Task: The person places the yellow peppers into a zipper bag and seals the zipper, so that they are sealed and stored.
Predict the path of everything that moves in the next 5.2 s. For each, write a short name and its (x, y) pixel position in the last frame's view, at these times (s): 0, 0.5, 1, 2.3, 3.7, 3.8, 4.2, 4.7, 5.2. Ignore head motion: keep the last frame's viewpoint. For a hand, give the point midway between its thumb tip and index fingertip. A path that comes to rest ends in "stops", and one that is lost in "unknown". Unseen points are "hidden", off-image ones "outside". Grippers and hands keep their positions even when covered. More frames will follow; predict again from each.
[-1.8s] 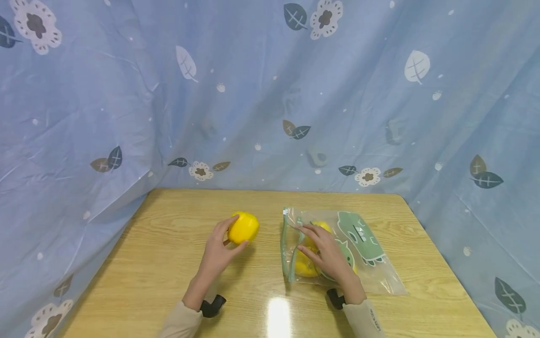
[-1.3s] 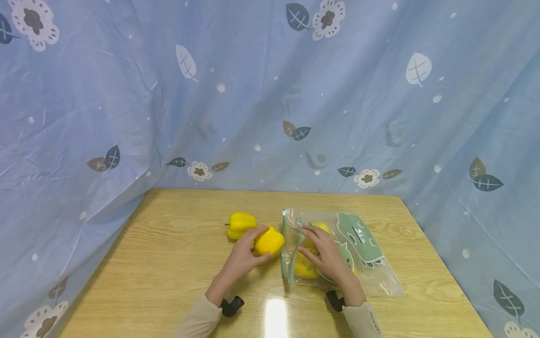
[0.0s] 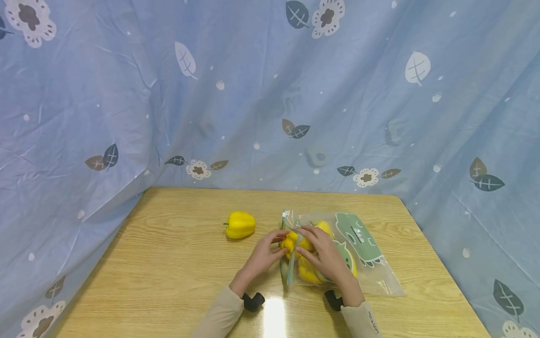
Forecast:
yellow bell pepper: (240, 224) (240, 224) (240, 224) (240, 224) (240, 224) (241, 225) (242, 226) (251, 232) (266, 243)
left hand: (290, 243) (284, 244) (283, 246) (279, 242) (238, 219) (238, 221) (239, 225) (247, 231) (262, 241)

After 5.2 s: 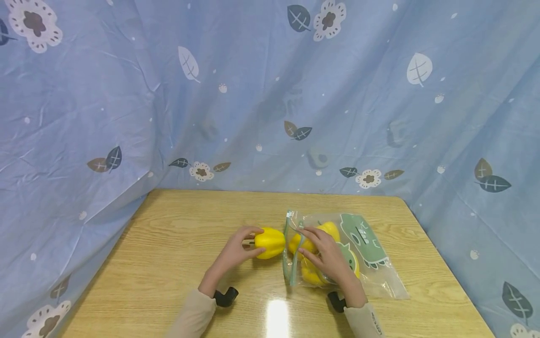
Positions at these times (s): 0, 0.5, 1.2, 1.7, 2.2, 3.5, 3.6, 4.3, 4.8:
yellow bell pepper: (269, 243) (276, 249) (289, 252) (296, 255) (296, 255) (304, 258) stops
left hand: (266, 242) (274, 247) (289, 252) (292, 255) (287, 254) (286, 262) (288, 264) (291, 264) (284, 251)

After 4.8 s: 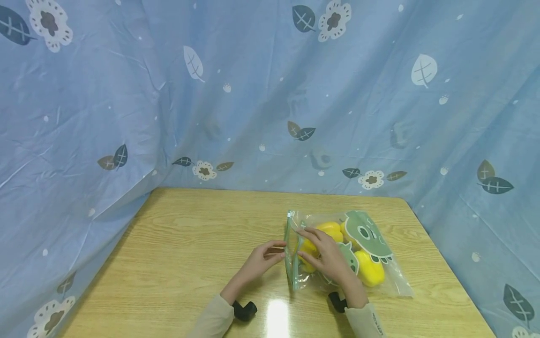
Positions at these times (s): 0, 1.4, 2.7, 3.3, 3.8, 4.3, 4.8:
left hand: (286, 251) (285, 220) (291, 215) (292, 216) (293, 223) (296, 228) (298, 235)
right hand: (300, 244) (301, 216) (293, 216) (295, 215) (295, 212) stops

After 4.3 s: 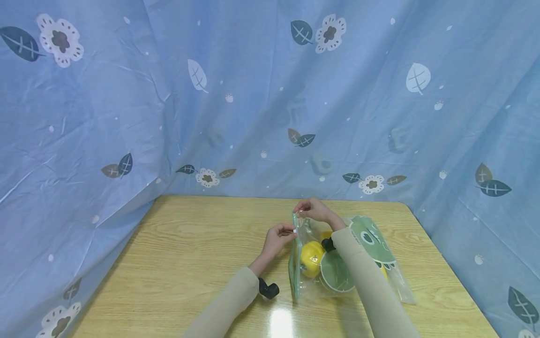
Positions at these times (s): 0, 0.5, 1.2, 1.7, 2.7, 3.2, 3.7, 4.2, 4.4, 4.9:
left hand: (297, 232) (299, 239) (301, 245) (302, 250) (302, 257) (302, 265) (304, 273) stops
right hand: (296, 215) (299, 213) (298, 212) (300, 212) (301, 209) (303, 206) stops

